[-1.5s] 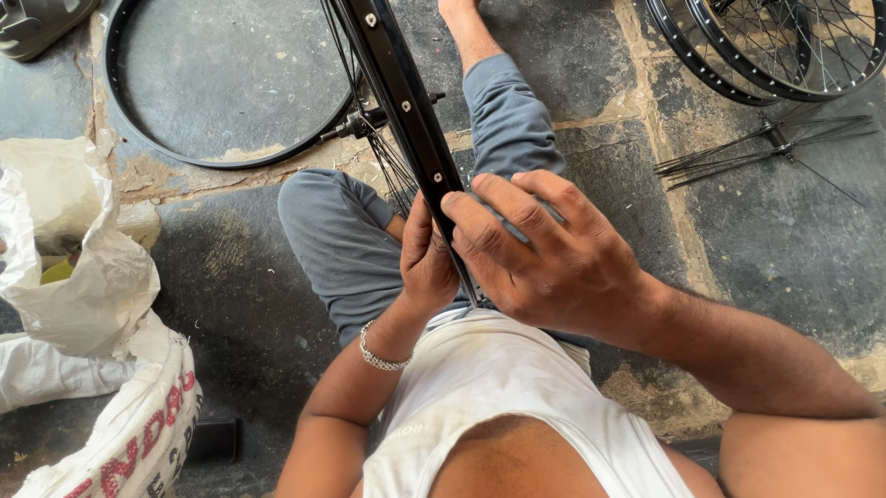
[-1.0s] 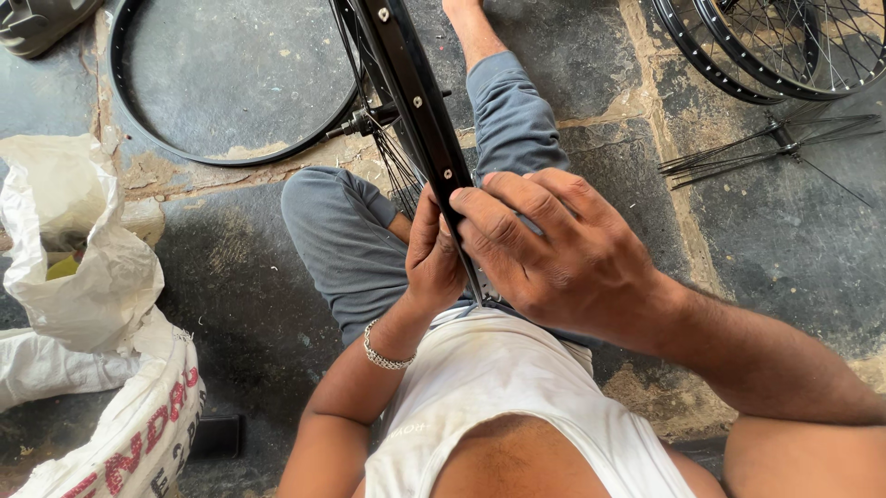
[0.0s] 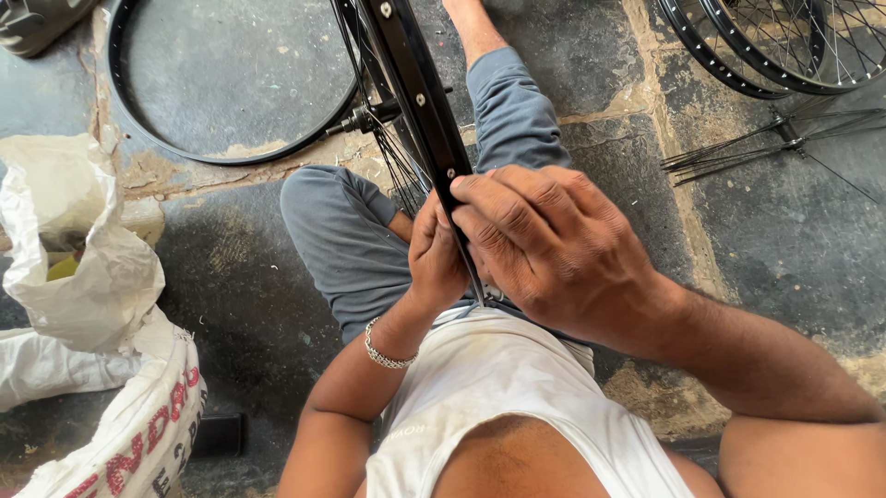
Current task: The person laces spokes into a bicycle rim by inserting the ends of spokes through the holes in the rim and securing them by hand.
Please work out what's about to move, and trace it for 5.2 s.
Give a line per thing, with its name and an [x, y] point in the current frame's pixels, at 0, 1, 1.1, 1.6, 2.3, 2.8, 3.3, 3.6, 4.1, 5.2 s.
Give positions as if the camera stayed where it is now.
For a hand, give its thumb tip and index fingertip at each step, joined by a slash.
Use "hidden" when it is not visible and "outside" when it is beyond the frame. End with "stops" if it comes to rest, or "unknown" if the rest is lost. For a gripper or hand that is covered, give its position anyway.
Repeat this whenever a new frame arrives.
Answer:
black bicycle wheel with hub and loose spokes: [410, 111] [408, 110] [407, 109] [402, 111] [501, 96] [492, 109] [477, 119] [481, 113] stops
left hand: [440, 226]/[456, 198] [448, 212]/[473, 202] [452, 209]/[485, 202] [464, 197]/[491, 173] [419, 126]/[389, 104] [404, 129]/[389, 120] [436, 130]/[440, 137] [411, 126]/[410, 105] [389, 107]/[393, 93] [405, 117]/[397, 91]
right hand: [473, 238]/[470, 205] [468, 231]/[474, 206] [470, 231]/[475, 207] [495, 287]/[538, 221] [509, 235]/[521, 212] [508, 221]/[518, 211] [488, 240]/[490, 222] [494, 230]/[493, 219] [488, 231]/[487, 217] [493, 220]/[492, 210]

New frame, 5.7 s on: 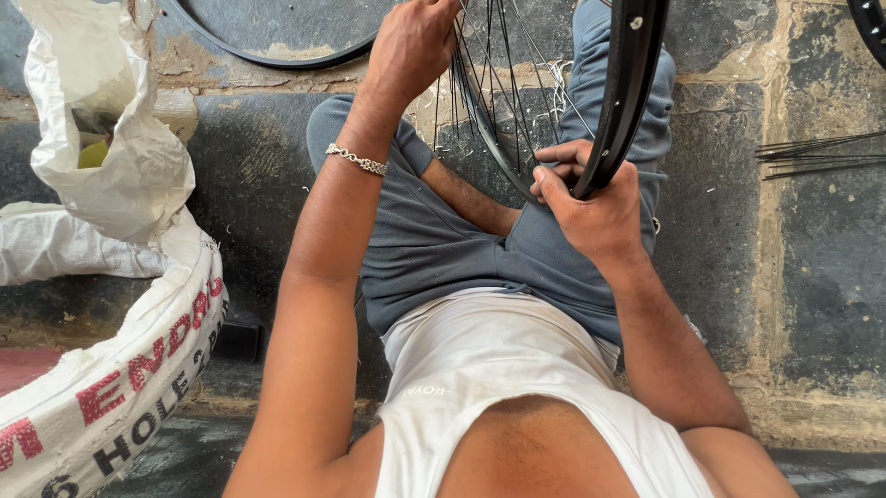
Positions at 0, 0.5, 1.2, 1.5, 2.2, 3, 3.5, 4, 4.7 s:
black bicycle wheel with hub and loose spokes: [551, 58] [553, 54] [555, 40] [532, 51] [498, 97] [481, 137] [444, 101] [511, 113] [506, 93]
small silver spoke nipple: hidden hidden hidden hidden hidden hidden hidden [645, 199] [527, 230]
left hand: [448, 27]/[453, 5] [447, 15]/[454, 5] [533, 113]/[552, 79] [553, 141]/[571, 132] [420, 199]/[441, 185] [389, 229]/[404, 212] [473, 244]/[481, 240] [511, 208]/[533, 213] [521, 203]/[539, 207]
right hand: [540, 171]/[540, 158] [540, 167]/[540, 155] [558, 197]/[562, 177] [517, 225]/[518, 211] [620, 224]/[634, 220] [659, 271]/[662, 266] [670, 264]/[669, 264] [659, 206]/[652, 190] [530, 242]/[547, 230]

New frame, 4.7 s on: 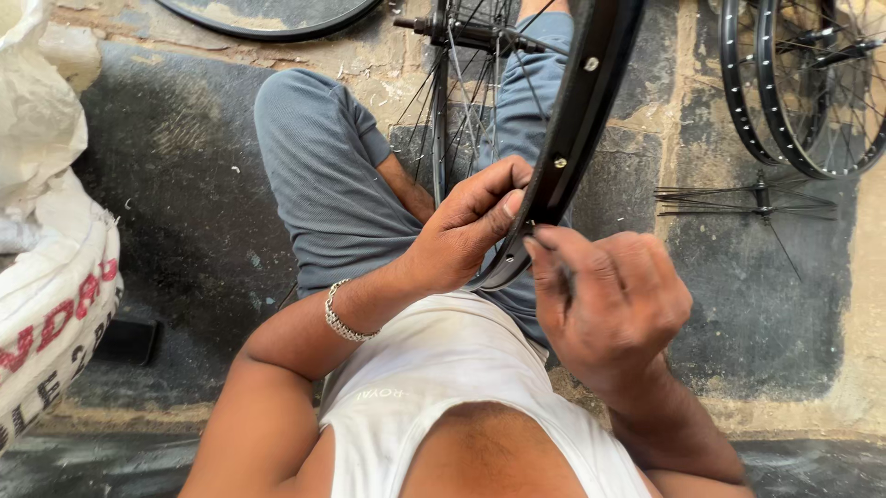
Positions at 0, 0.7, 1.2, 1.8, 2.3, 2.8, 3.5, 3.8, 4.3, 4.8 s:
black bicycle wheel with hub and loose spokes: [515, 90] [536, 36] [549, 16] outside outside outside outside outside [539, 48] outside
small silver spoke nipple: [530, 225] hidden hidden hidden hidden hidden hidden [475, 227] [525, 192] [575, 157]
left hand: [518, 200]/[529, 208] [484, 205]/[504, 189] [485, 215]/[483, 201] [459, 228]/[453, 212] [459, 225]/[463, 201] [464, 238]/[460, 227] [476, 245]/[468, 226] [474, 227]/[474, 218] [501, 217]/[510, 174] [502, 231]/[511, 177]
right hand: [531, 238]/[552, 226] [546, 243]/[559, 209] [550, 251]/[559, 256] [536, 254]/[547, 240] [537, 248]/[550, 239] [539, 253]/[549, 238] [531, 253]/[547, 250] [608, 199]/[611, 198] [562, 285]/[557, 273] [579, 235]/[574, 198]

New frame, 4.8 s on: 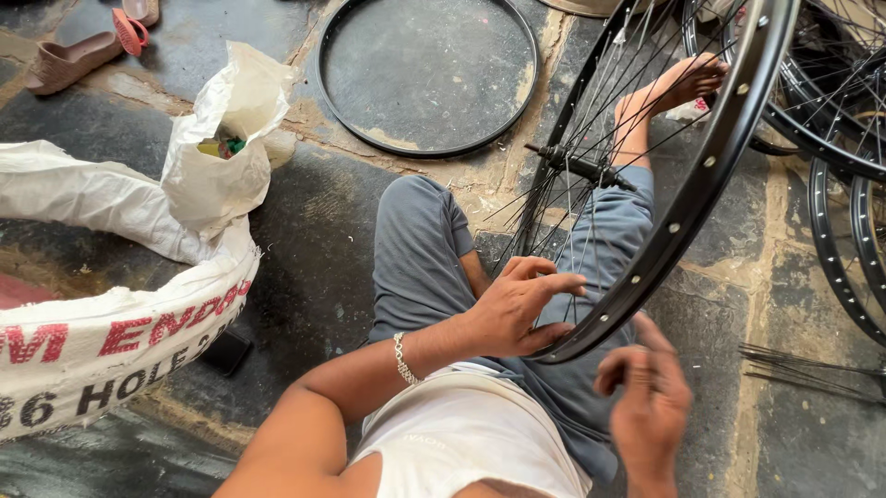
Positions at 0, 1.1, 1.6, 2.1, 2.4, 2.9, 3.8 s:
black bicycle wheel with hub and loose spokes: [630, 166] [600, 197] [588, 209] [580, 208] [581, 206] stops
small silver spoke nipple: [635, 278] [585, 291] [594, 275] [592, 273] [593, 274] [595, 274] [597, 282]
small silver spoke nipple: hidden hidden [654, 344] [570, 326] hidden hidden hidden
left hand: [562, 327]/[578, 280] [552, 300]/[555, 318] [561, 294]/[578, 310] [558, 295]/[566, 307] [558, 296]/[568, 306] [556, 302]/[575, 299] [565, 305]/[593, 300]
right hand: [633, 352]/[634, 319] [605, 345]/[588, 343] [651, 352]/[648, 339] [565, 334]/[582, 332] [563, 323]/[578, 316] [563, 316]/[575, 314] [566, 315]/[578, 308]

